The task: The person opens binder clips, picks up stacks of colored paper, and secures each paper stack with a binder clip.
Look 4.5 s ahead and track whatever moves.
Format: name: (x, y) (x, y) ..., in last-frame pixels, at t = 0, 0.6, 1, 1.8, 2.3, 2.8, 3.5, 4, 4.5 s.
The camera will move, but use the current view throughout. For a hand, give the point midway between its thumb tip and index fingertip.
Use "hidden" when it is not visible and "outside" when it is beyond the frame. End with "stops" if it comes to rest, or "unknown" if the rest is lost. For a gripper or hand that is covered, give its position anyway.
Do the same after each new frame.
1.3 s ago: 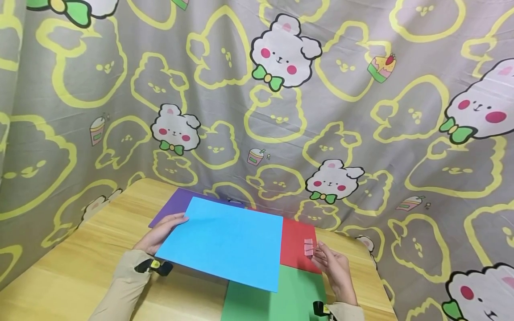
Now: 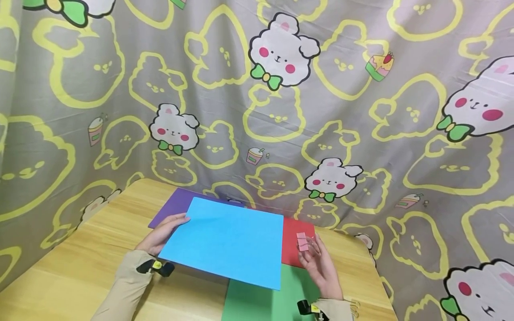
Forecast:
blue paper stack: (229, 240) (231, 240) (232, 240) (234, 240) (235, 239) stops
pink binder clip: (303, 242) (299, 242) (296, 241) (292, 241) (291, 241) (288, 241) stops
right hand: (313, 238) (309, 238) (306, 239) (303, 240) (301, 240) (298, 241) stops

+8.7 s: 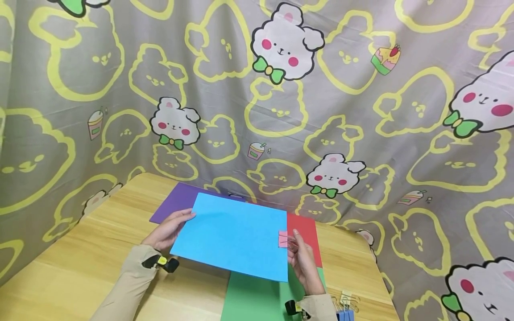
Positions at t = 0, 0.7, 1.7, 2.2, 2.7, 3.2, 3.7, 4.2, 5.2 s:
blue paper stack: (236, 235) (237, 234) (237, 238) (241, 238) (243, 240) (232, 241) (203, 248) (190, 260) (183, 267)
pink binder clip: (284, 239) (284, 238) (286, 240) (289, 239) (289, 240) (278, 241) (253, 248) (240, 258) (230, 265)
left hand: (191, 213) (192, 213) (193, 213) (197, 216) (197, 224) (185, 225) (156, 232) (146, 241) (129, 246)
right hand: (291, 237) (285, 235) (281, 238) (283, 238) (284, 239) (277, 241) (254, 247) (242, 258) (235, 269)

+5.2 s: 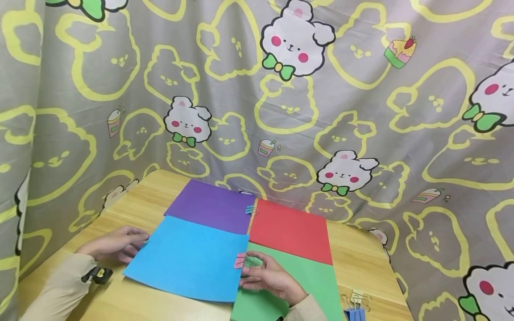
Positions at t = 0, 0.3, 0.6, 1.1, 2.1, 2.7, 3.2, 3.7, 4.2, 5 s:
blue paper stack: (194, 258) (192, 257) (190, 257) (179, 259) stops
yellow binder clip: (357, 297) (357, 297) (357, 297) (357, 297) (357, 297) (357, 297) (357, 297) (358, 296) (362, 292) (338, 251)
left hand: (144, 238) (137, 237) (134, 235) (141, 229) (213, 210) (246, 216) (261, 218) (267, 219) (264, 214) (263, 211)
right hand: (244, 264) (242, 263) (241, 263) (247, 263) (325, 250) (335, 241) (352, 266) (368, 303) (374, 296) (344, 253)

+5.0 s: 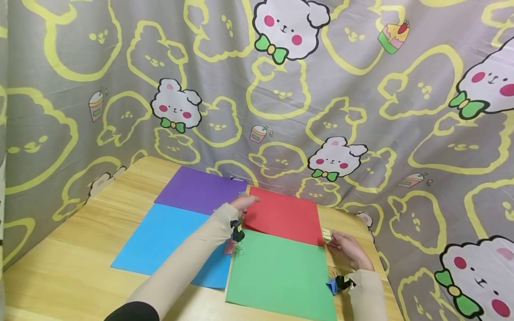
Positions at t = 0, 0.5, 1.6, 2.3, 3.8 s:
yellow binder clip: (327, 235) (328, 235) (337, 236) (354, 238) (348, 239)
right hand: (332, 237) (333, 237) (343, 237) (362, 239) (356, 239)

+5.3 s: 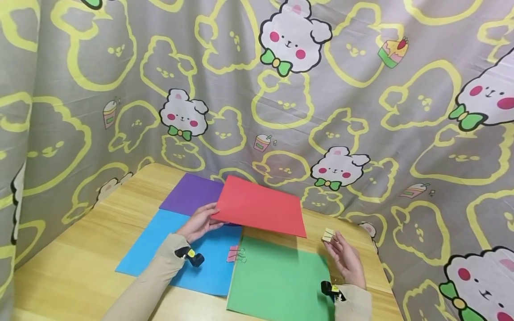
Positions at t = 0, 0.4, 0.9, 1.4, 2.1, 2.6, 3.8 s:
yellow binder clip: (328, 235) (324, 232) (321, 231) (318, 232) (322, 240) (316, 238) (311, 235)
right hand: (336, 235) (332, 234) (328, 232) (326, 233) (326, 230) (324, 232) (319, 231)

